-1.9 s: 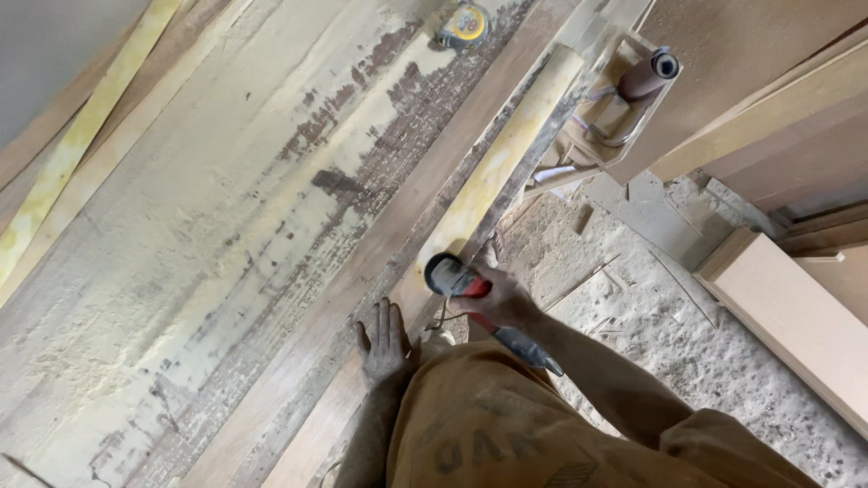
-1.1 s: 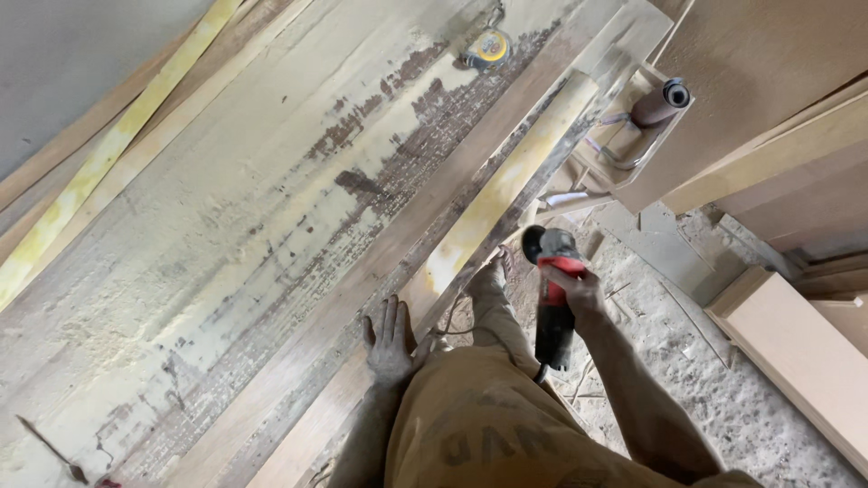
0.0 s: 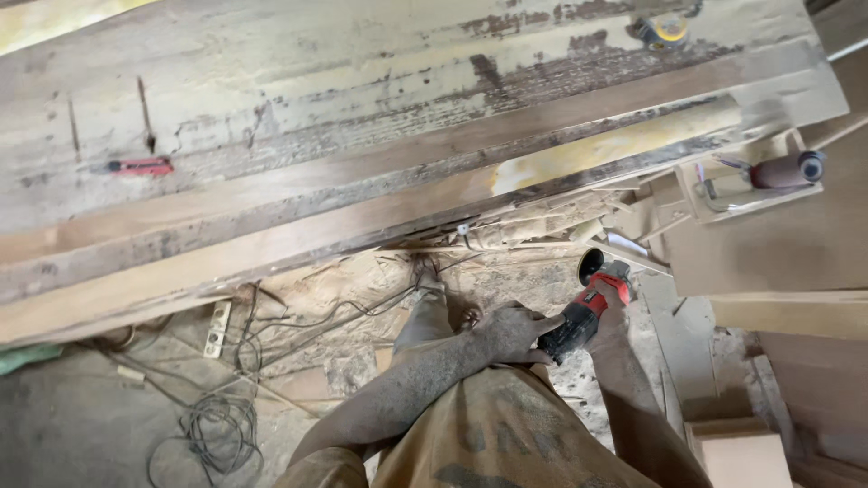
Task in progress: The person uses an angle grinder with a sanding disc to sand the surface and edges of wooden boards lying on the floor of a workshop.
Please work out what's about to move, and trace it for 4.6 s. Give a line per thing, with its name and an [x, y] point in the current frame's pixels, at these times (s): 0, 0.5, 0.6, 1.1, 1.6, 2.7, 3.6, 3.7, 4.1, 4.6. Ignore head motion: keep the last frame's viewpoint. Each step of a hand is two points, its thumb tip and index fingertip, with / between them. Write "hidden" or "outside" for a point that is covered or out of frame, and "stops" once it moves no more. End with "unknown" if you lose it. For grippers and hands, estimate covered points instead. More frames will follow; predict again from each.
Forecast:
left hand: [551, 363]/[563, 313] [539, 381]/[539, 325] [533, 374]/[537, 324] [441, 330]/[445, 289] [337, 261]/[333, 212] [347, 253]/[346, 214] [467, 320]/[471, 258] [465, 300]/[464, 241] [448, 311]/[456, 262] [425, 248]/[439, 250]
right hand: [588, 279]/[592, 284] [558, 283]/[564, 289] [558, 287]/[563, 292] [530, 287]/[531, 296] [501, 306]/[499, 319] [563, 305]/[560, 313] [522, 222]/[519, 224] [526, 209]/[514, 215] [499, 223]/[499, 229] [415, 262]/[427, 265]

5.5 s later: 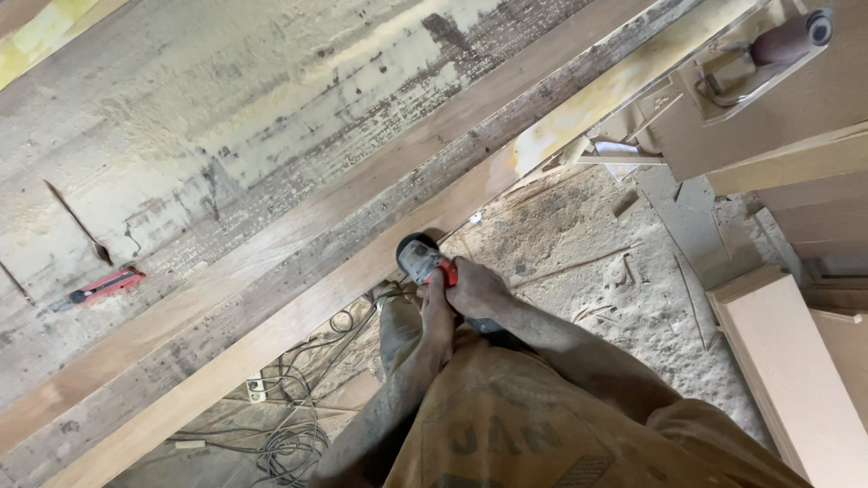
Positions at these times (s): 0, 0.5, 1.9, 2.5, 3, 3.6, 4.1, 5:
left hand: [435, 265]/[444, 273] [444, 266]/[449, 283] [487, 234]/[484, 249] [487, 242]/[483, 253] [465, 255]/[462, 241] [350, 307]/[339, 262] [434, 289]/[416, 255] [514, 332]/[497, 271]
right hand: [437, 293]/[448, 281] [440, 286]/[452, 279] [457, 250]/[474, 250] [453, 249]/[463, 247] [466, 239]/[485, 240] [485, 234]/[503, 237] [496, 230]/[514, 231] [526, 207]/[517, 225]

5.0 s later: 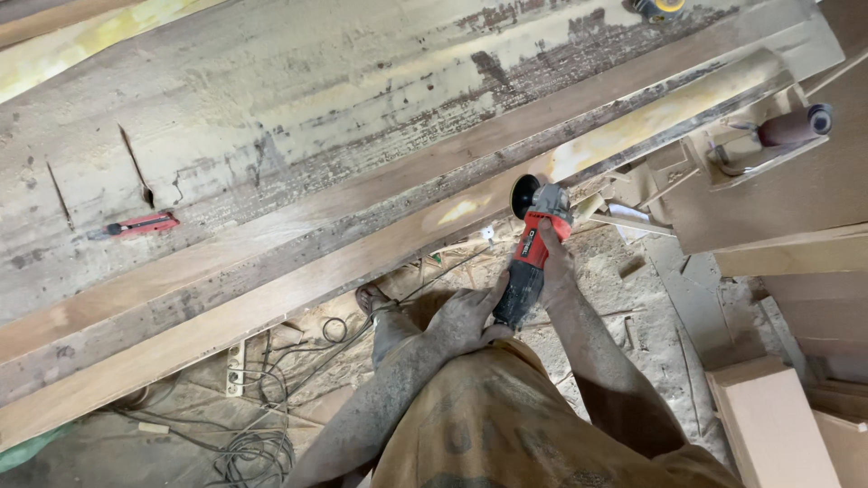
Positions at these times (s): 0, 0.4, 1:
left hand: [512, 335]/[505, 274] [475, 327]/[463, 280] [210, 293]/[220, 290]
right hand: [541, 218]/[529, 237] [505, 218]/[498, 232] [434, 250]/[421, 239]

